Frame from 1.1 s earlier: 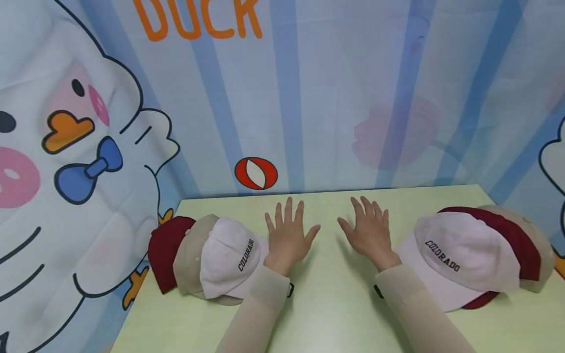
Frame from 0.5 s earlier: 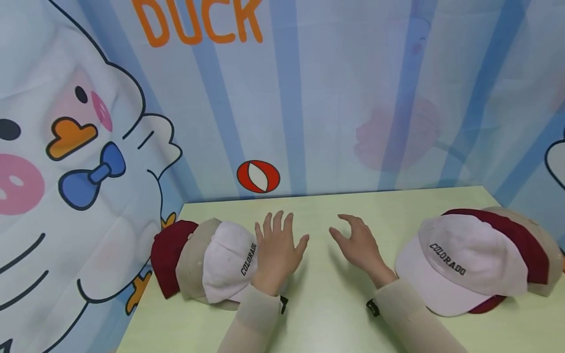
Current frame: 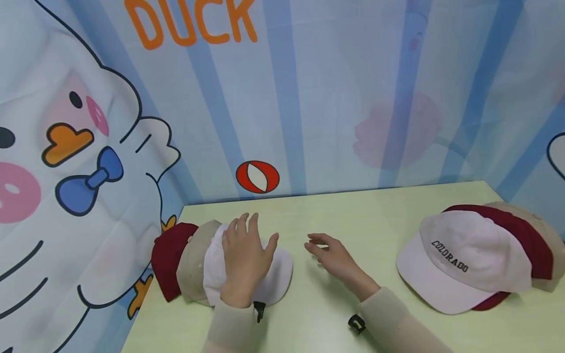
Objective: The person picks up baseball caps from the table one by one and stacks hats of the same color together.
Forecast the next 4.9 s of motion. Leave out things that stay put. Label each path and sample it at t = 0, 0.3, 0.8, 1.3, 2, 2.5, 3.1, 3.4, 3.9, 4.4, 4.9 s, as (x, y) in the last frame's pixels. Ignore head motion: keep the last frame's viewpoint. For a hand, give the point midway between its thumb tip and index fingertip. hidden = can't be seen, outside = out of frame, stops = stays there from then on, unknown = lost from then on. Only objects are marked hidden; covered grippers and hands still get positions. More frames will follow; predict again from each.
white Colorado baseball cap: (247, 267) (247, 267) (250, 263) (251, 264) (261, 258) (276, 254) (292, 250) (293, 245) (302, 242) (307, 249) (310, 254)
left hand: (267, 222) (244, 225) (220, 233) (226, 233) (242, 226) (258, 222) (272, 218) (274, 211) (288, 201) (308, 209) (315, 210)
right hand: (304, 235) (298, 242) (288, 255) (287, 257) (299, 247) (313, 240) (326, 233) (329, 233) (331, 240) (326, 211) (323, 217)

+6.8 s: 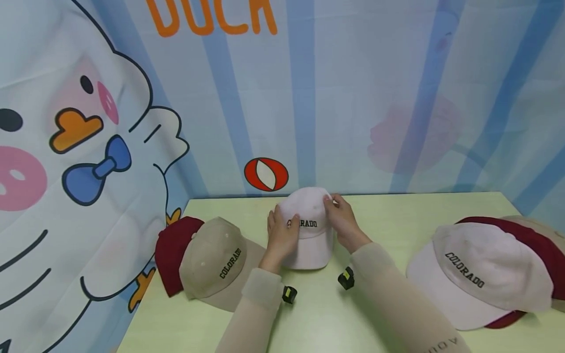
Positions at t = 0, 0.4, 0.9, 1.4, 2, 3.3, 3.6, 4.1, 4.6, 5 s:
white Colorado baseball cap: (479, 274) (479, 274) (479, 274) (479, 274) (479, 274) (476, 274) (476, 274) (468, 270) (449, 266) (435, 262)
left hand: (285, 208) (286, 209) (293, 206) (327, 212) (380, 245) (398, 265) (399, 266) (392, 266) (382, 268) (375, 259)
right hand: (321, 197) (317, 196) (323, 194) (348, 198) (392, 216) (488, 235) (486, 228) (474, 222) (451, 212) (432, 209)

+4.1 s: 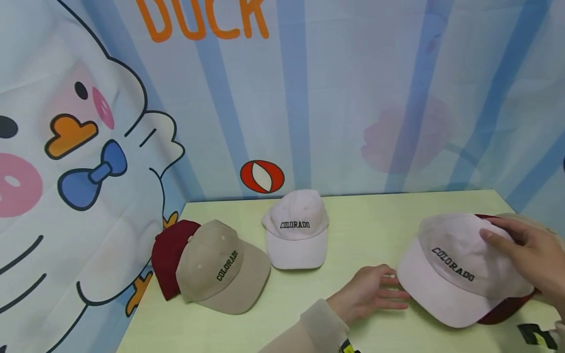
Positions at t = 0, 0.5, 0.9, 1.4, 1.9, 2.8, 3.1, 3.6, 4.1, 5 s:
white Colorado baseball cap: (461, 267) (442, 263) (429, 259) (399, 260) (370, 261) (323, 248) (312, 244) (301, 238) (300, 234) (303, 230)
left hand: (387, 265) (378, 267) (371, 258) (354, 223) (339, 212) (299, 207) (287, 205) (276, 201) stops
right hand: (467, 219) (444, 210) (426, 208) (394, 210) (360, 212) (322, 200) (316, 201) (309, 199) (311, 204) (312, 207)

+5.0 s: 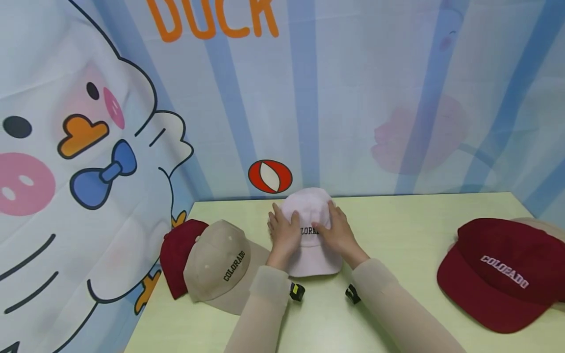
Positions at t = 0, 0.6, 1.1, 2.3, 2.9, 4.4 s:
left hand: (283, 205) (287, 202) (303, 198) (390, 243) (410, 262) (416, 268)
right hand: (320, 208) (322, 208) (333, 209) (423, 218) (483, 212) (499, 220)

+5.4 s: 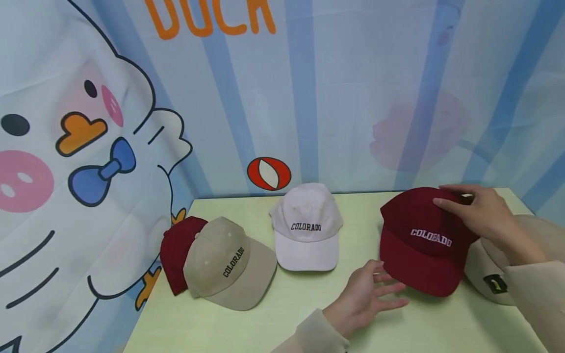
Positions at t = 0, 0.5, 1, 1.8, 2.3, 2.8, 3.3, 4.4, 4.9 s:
dark red Colorado baseball cap: (428, 240) (394, 229) (384, 226) (377, 224) (378, 225) (381, 220) stops
left hand: (378, 257) (361, 252) (356, 251) (353, 248) (354, 248) (334, 232) (294, 225) (204, 233) (205, 230)
right hand: (423, 192) (387, 184) (373, 184) (369, 183) (367, 184) (353, 192) (324, 223) (272, 274) (272, 274)

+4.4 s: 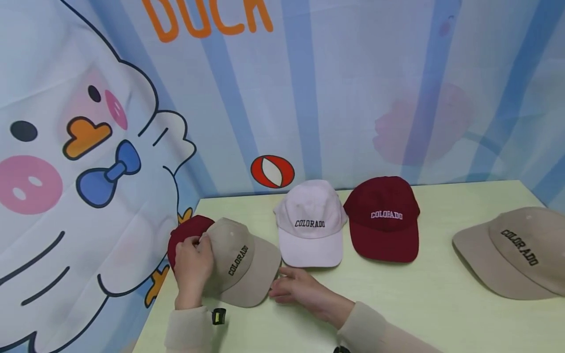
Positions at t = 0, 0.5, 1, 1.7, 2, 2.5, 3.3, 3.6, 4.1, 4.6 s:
beige Colorado baseball cap: (237, 262) (238, 262) (242, 259) (264, 260) (291, 269) (328, 289) (353, 298) stops
left hand: (209, 231) (210, 228) (216, 221) (245, 216) (276, 219) (322, 232) (351, 241) (354, 239) (350, 234) (330, 227)
right hand: (276, 271) (276, 271) (278, 271) (313, 255) (333, 237) (345, 230) (368, 244) (369, 244) (370, 242) (363, 237)

